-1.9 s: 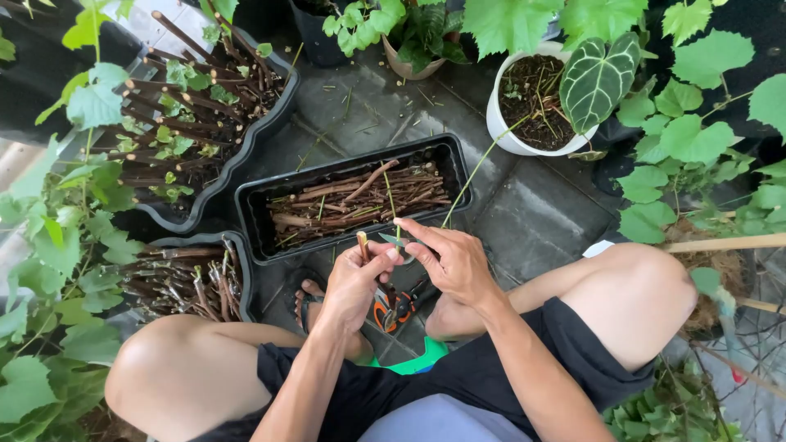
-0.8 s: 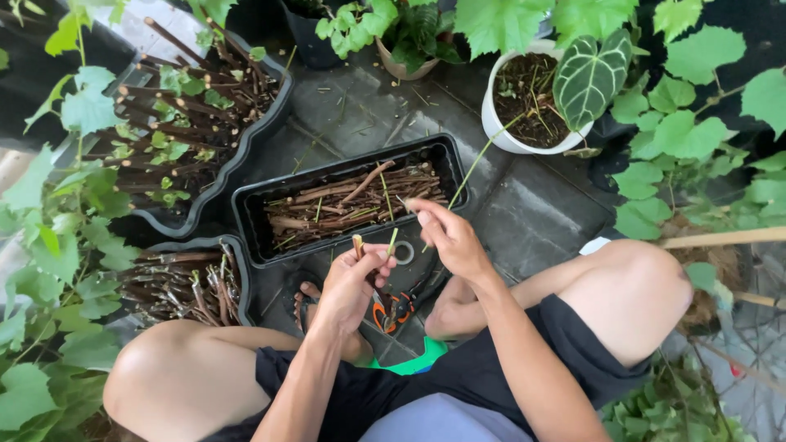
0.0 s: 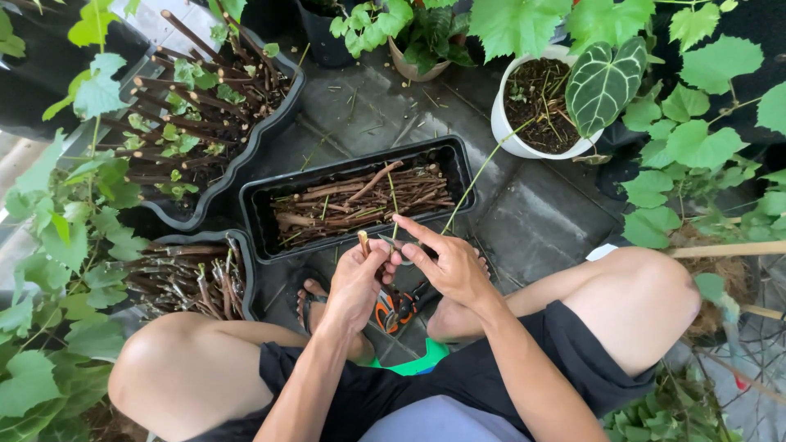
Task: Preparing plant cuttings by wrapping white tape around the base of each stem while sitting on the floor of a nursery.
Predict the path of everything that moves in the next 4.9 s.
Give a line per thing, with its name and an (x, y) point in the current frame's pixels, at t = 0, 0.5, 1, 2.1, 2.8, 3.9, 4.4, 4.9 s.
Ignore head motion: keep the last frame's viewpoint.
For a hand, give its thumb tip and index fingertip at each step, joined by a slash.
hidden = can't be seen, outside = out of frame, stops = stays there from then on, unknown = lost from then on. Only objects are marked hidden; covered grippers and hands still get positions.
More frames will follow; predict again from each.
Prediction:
black-handled grafting knife: (398, 243) (397, 240) (399, 245) (419, 252) (422, 251) (426, 198) (437, 235) (440, 238)
left hand: (388, 247)/(392, 249) (390, 248)/(393, 252) (393, 249)/(394, 253) (394, 250)/(399, 246) (390, 248)/(397, 243) (397, 245)/(402, 242) (387, 237)/(393, 232) (396, 246)/(399, 235)
right hand: (405, 250)/(394, 216) (408, 248)/(395, 224) (408, 250)/(396, 220) (418, 236)/(398, 226) (422, 233)/(403, 223) (426, 209)/(418, 211) (410, 245)/(409, 234) (406, 245)/(409, 239)

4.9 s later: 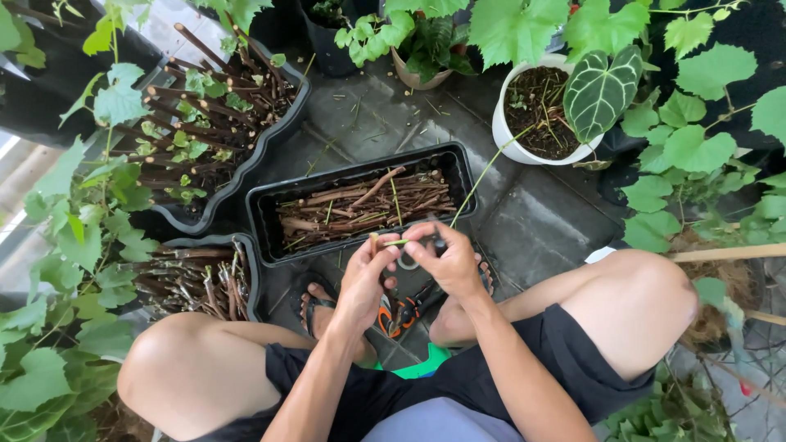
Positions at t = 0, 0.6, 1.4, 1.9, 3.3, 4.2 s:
brown woody cutting: (376, 249) (398, 258) (398, 257) (398, 256) (351, 238) (387, 247)
short green stem piece: (395, 243) (414, 237) (407, 242) (406, 243) (352, 223) (393, 234)
black-handled grafting knife: (438, 239) (456, 228) (444, 237) (446, 233) (398, 282) (398, 282)
roll of white tape: (408, 258) (408, 258) (408, 258) (408, 258) (381, 236) (399, 240)
left hand: (395, 248)/(399, 237) (398, 253)/(415, 245) (395, 252)/(414, 256) (395, 252)/(413, 260) (346, 237)/(365, 240) (380, 248)/(398, 255)
right hand: (405, 246)/(408, 240) (419, 231)/(422, 222) (411, 242)/(412, 233) (421, 240)/(414, 218) (390, 259)/(388, 249) (404, 251)/(405, 231)

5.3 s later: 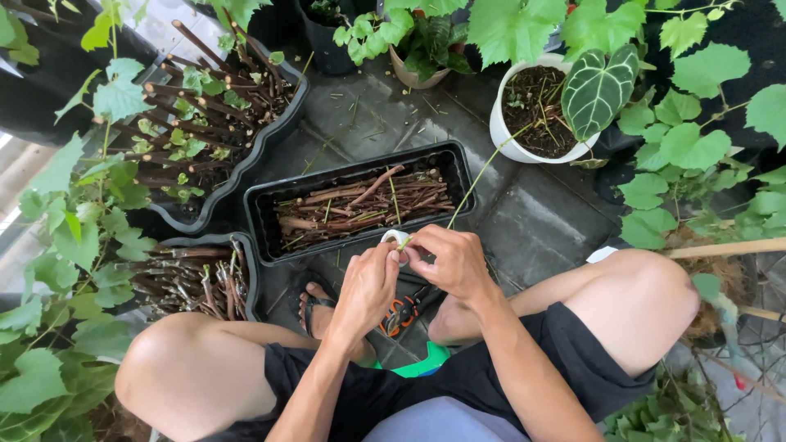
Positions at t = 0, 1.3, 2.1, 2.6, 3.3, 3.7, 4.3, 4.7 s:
brown woody cutting: (398, 250) hidden hidden hidden hidden hidden (381, 236) (384, 233)
short green stem piece: (405, 242) (397, 236) (393, 234) (391, 233) (390, 236) (388, 235) (382, 224) (395, 218)
roll of white tape: (394, 241) (396, 255) (394, 254) (392, 255) (393, 259) (394, 259) (399, 240) (412, 242)
left hand: (396, 252)/(405, 256) (389, 246)/(397, 258) (385, 246)/(394, 258) (387, 248)/(389, 259) (385, 250)/(386, 262) (382, 247)/(386, 259) (375, 237)/(391, 244) (378, 243)/(389, 225)

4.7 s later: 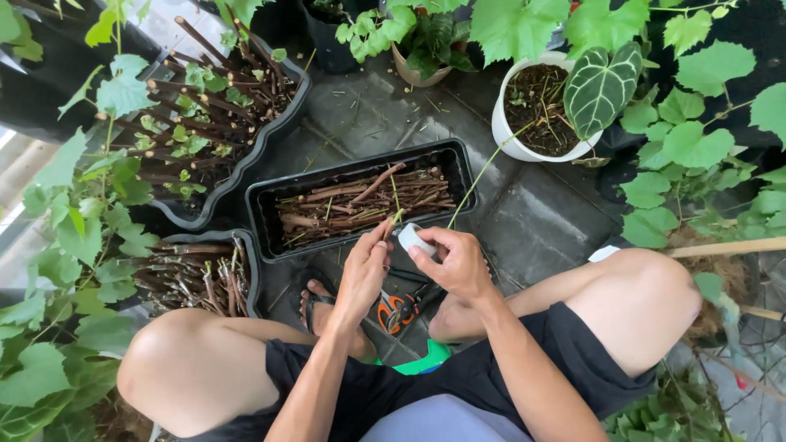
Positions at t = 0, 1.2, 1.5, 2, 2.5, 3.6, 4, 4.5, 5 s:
brown woody cutting: (387, 232) (422, 261) (420, 259) (391, 243) (420, 270) hidden hidden (409, 250) (403, 247)
short green stem piece: (398, 217) (451, 260) (439, 260) (415, 231) (444, 272) (424, 247) (417, 239) (417, 236) (409, 227)
roll of white tape: (415, 242) (433, 240) (430, 228) (410, 277) (440, 241) (419, 241) (415, 268) (448, 254) (442, 245)
left hand: (381, 243)/(392, 224) (425, 266)/(423, 264) (420, 264)/(418, 262) (392, 245)/(394, 247) (419, 273)/(418, 273) (406, 262)/(405, 266) (392, 252)/(398, 258) (410, 254)/(418, 252) (408, 248)/(407, 240)
right hand: (413, 255)/(416, 244) (435, 223)/(432, 241) (425, 241)/(431, 240) (433, 284)/(413, 286) (437, 238)/(450, 254) (406, 254)/(423, 253) (439, 280)/(422, 270) (440, 275)/(442, 253) (451, 251)/(439, 246)

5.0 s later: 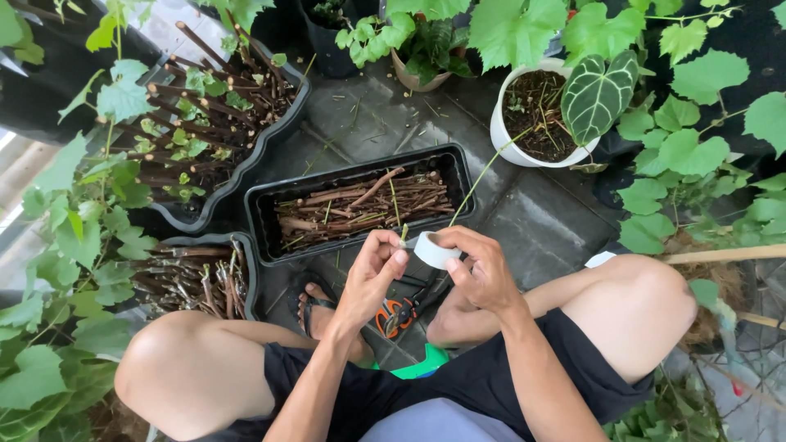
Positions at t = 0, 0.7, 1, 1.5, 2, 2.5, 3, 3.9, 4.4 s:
brown woody cutting: (398, 252) (394, 264) (397, 258) (401, 254) (394, 247) (384, 249) (395, 266) stops
short green stem piece: (404, 232) (407, 233) (410, 241) (405, 241) (397, 230) (384, 227) (393, 225) (392, 216) (397, 220)
roll of white tape: (436, 250) (433, 249) (435, 248) (433, 247) (422, 255) (413, 259) (425, 259) (424, 252) (425, 252)
left hand: (403, 253)/(402, 246) (401, 248)/(396, 238) (400, 250)/(404, 245) (398, 248)/(411, 249) (398, 249)/(398, 243) (382, 241)/(387, 231) (401, 247)/(394, 233) (396, 247)/(398, 235) (384, 242)/(387, 227)
right hand: (445, 256)/(434, 251) (426, 262)/(430, 252) (431, 264)/(430, 249) (434, 255)/(425, 245) (426, 261)/(416, 267) (416, 266)/(411, 272) (411, 259)/(427, 267) (411, 256)/(436, 271) (412, 255)/(435, 268)

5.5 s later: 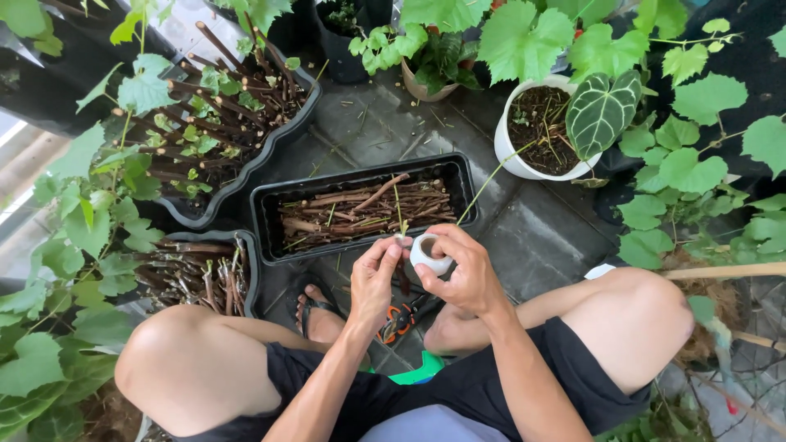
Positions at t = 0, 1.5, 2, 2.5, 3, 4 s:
brown woody cutting: (399, 257) (384, 250) (387, 264) (254, 309) (120, 354) hidden
short green stem piece: (404, 230) (385, 232) (394, 245) (248, 295) (99, 345) hidden
roll of white tape: (431, 254) (444, 251) (431, 269) (434, 262) (429, 249) (408, 271)
left hand: (399, 245)/(411, 238) (386, 252)/(401, 245) (406, 259)/(406, 256) (116, 343)/(176, 352) (129, 345)/(135, 331) (212, 325)/(210, 318)
right hand: (413, 265)/(442, 267) (438, 252)/(446, 257) (419, 276)/(436, 274) (421, 277)/(435, 262) (422, 263)/(433, 246) (396, 286)/(413, 272)

